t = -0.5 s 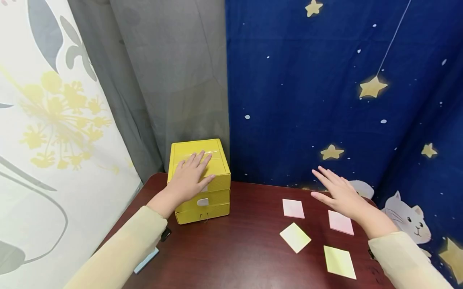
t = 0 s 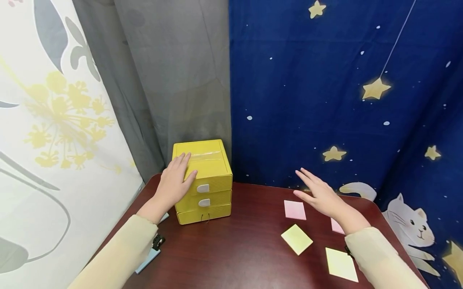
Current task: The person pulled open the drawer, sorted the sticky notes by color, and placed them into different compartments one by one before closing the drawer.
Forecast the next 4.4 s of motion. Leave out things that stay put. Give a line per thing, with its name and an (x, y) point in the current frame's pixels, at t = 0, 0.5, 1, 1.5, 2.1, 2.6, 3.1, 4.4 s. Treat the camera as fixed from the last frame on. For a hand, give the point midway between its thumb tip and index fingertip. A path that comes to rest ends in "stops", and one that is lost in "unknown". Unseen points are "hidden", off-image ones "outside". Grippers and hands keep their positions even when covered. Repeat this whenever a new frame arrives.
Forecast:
left hand: (189, 162) (176, 164) (167, 168) (166, 170) (167, 171) (168, 171) (168, 172) (175, 175)
right hand: (291, 182) (275, 176) (260, 171) (236, 168) (222, 165) (222, 166) (222, 168) (230, 173)

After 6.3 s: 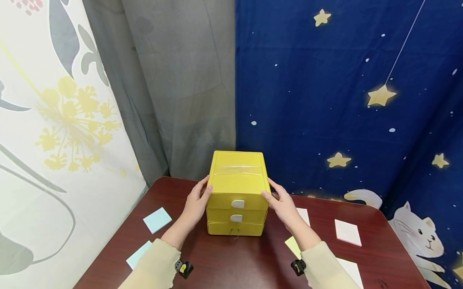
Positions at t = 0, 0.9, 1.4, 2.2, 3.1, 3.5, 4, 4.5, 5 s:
yellow three-drawer organizer: (237, 193) (248, 195) (253, 195) (260, 195) stops
yellow top drawer with white handle: (237, 203) (247, 204) (252, 205) (259, 204) stops
left hand: (206, 181) (217, 180) (223, 181) (230, 179) (232, 178) (232, 178) (235, 182) (252, 198) (259, 204)
right hand: (260, 185) (271, 188) (277, 189) (285, 188) (285, 180) stops

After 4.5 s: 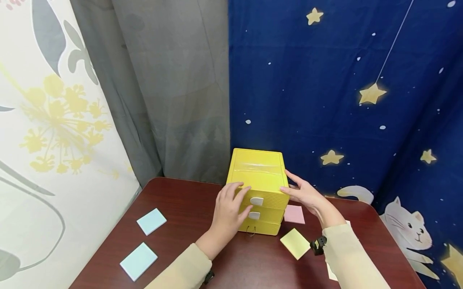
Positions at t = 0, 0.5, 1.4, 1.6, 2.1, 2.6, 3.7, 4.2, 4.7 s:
yellow top drawer with white handle: (256, 200) (257, 200) (257, 201) (257, 202) (256, 205) (256, 208) (256, 215) stops
left hand: (247, 197) (255, 202) (255, 204) (255, 205) (255, 209) (255, 212) (255, 220) stops

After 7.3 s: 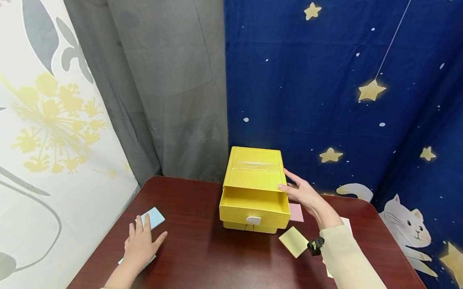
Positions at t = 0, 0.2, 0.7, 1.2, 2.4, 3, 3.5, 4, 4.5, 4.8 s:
light blue sticky note pad: (140, 261) (140, 261) (140, 260) (140, 259) (142, 251) (144, 247) (152, 238) (161, 225) (170, 217) (176, 212)
left hand: (152, 225) (149, 232) (138, 254) (136, 257) (133, 243) (138, 239) (146, 234) (155, 227) (164, 220) (169, 218)

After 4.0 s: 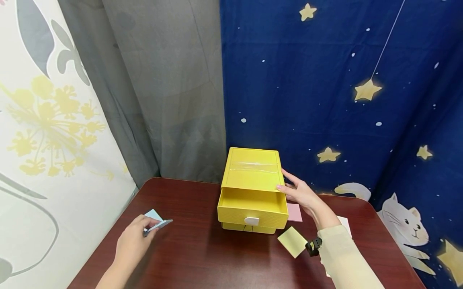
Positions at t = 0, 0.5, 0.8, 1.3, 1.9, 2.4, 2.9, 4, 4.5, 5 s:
light blue sticky note pad: (158, 226) (167, 218) (173, 214) (183, 206) (192, 202) (203, 201) (216, 202) (232, 199) (238, 196) (242, 196)
left hand: (153, 229) (162, 222) (167, 220) (177, 213) (184, 212) (197, 210) (209, 209) (226, 204) (230, 201) (235, 198)

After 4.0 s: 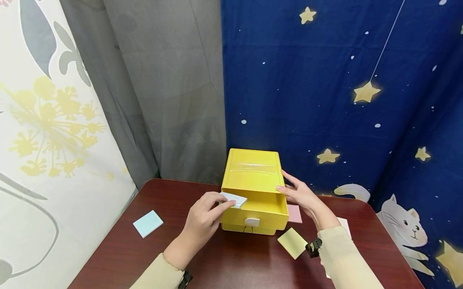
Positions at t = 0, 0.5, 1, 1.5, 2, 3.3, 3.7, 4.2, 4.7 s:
light blue sticky note pad: (233, 200) (238, 197) (243, 197) (245, 197) (244, 198) (239, 204) stops
left hand: (227, 205) (231, 202) (235, 199) (239, 197) (239, 197) (236, 200) (235, 199) (232, 193) (221, 186)

